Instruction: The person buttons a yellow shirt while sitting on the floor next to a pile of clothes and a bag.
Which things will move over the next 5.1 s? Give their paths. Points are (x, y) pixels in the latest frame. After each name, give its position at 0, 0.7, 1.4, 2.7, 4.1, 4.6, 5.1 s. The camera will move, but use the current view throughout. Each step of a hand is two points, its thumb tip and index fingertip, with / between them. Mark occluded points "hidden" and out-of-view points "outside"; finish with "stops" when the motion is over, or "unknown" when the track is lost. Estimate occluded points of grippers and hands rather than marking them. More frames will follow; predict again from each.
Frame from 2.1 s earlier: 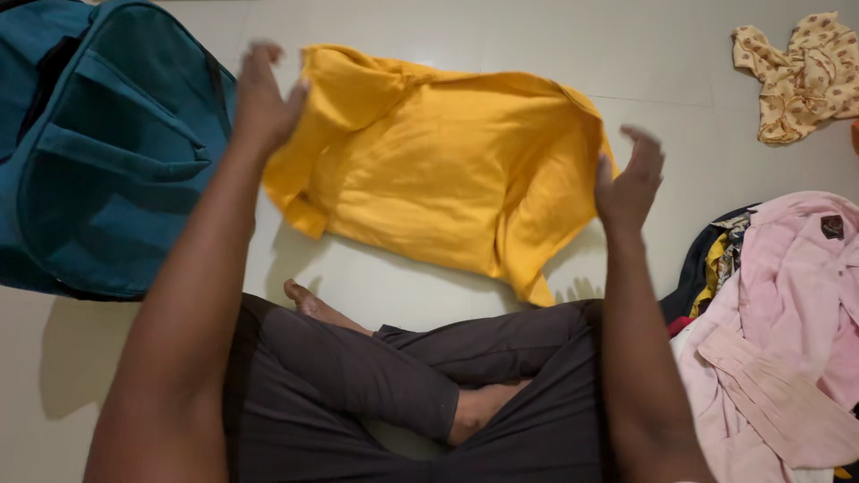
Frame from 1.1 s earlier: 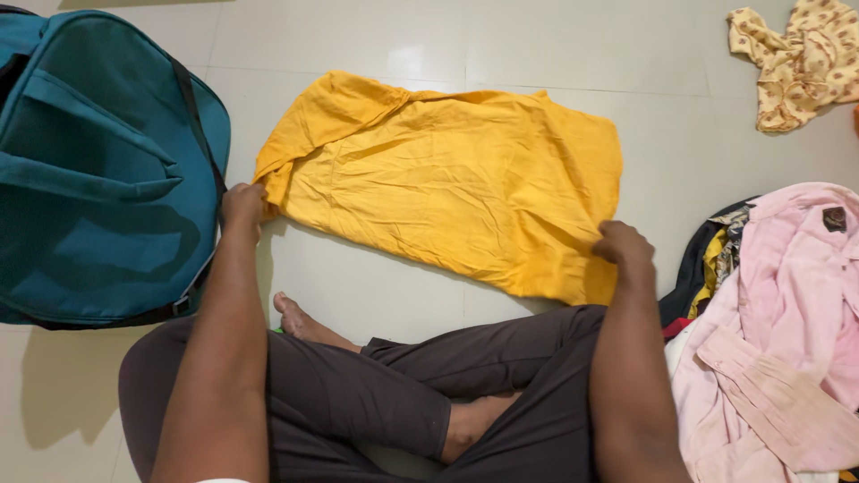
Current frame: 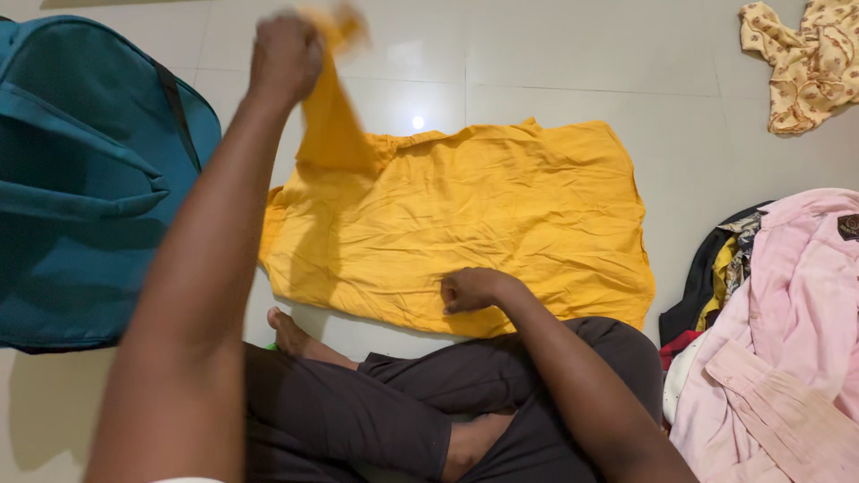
yellow long-sleeved shirt: (456, 221) (449, 220) (451, 217) (483, 181) (476, 225) (473, 218) (464, 187)
left hand: (320, 65)/(317, 62) (291, 248)/(234, 247) (290, 260)/(294, 249) (304, 120)/(302, 135) (311, 201)/(304, 184) (373, 184)/(358, 149) (370, 145)/(360, 106)
right hand: (447, 317)/(453, 306) (611, 248)/(641, 254) (610, 267)/(621, 262) (711, 200)/(710, 184) (586, 157)/(602, 139) (584, 172)/(599, 148) (585, 150)/(609, 123)

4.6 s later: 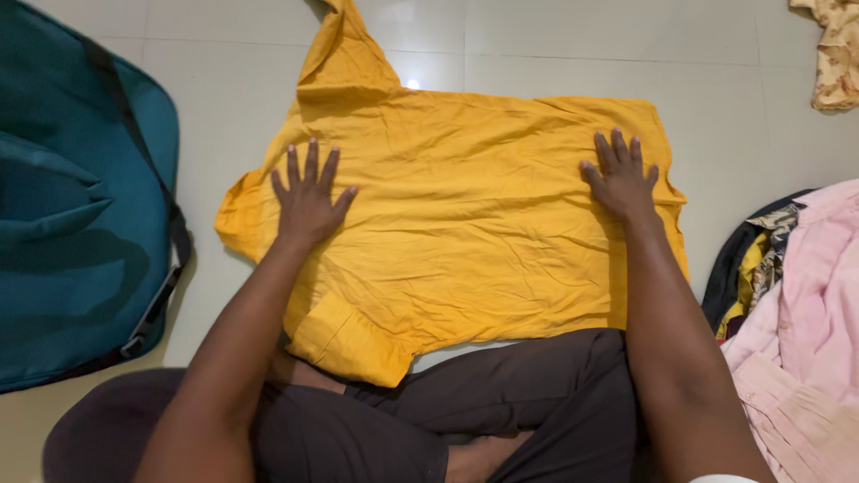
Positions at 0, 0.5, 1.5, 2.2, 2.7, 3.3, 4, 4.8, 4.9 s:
yellow long-sleeved shirt: (463, 219) (452, 186) (440, 207) (441, 212) (433, 233) (429, 221) (433, 210) (439, 202) (442, 202)
left hand: (352, 188)/(333, 150) (347, 145)/(333, 102) (276, 292)/(263, 268) (272, 305)/(257, 286) (273, 288)/(241, 285) (295, 266)/(307, 260) (266, 258)/(268, 228) (247, 286)/(278, 264) (247, 282)/(264, 263)
right hand: (583, 164)/(600, 135) (584, 140)/(610, 108) (632, 259)/(638, 255) (642, 292)/(679, 270) (366, 355)/(363, 324) (337, 323)/(346, 306) (322, 344)/(325, 318) outside outside

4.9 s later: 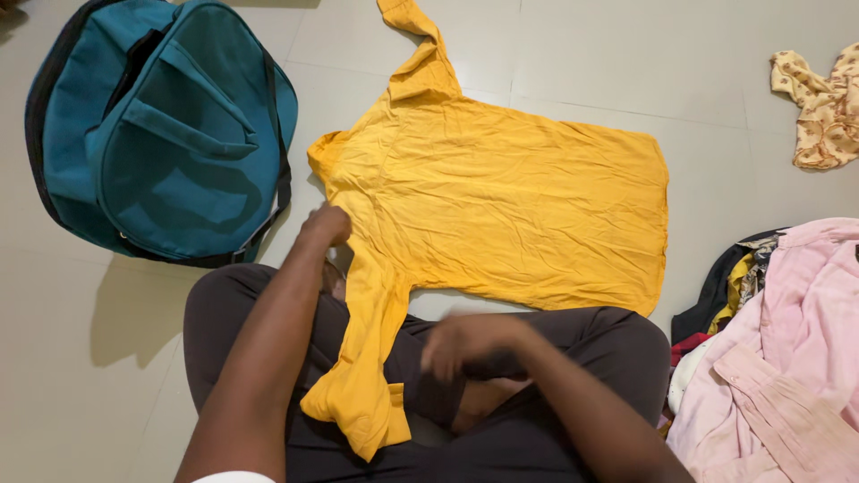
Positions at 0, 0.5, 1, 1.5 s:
yellow long-sleeved shirt: (494, 199) (486, 198) (473, 192) (477, 198)
left hand: (337, 236)/(350, 227) (357, 232)/(338, 229) (349, 237)/(346, 232) (351, 223)/(357, 223)
right hand: (456, 368)/(435, 364) (438, 284)/(432, 268) (595, 273)/(596, 270) (598, 293)/(597, 284)

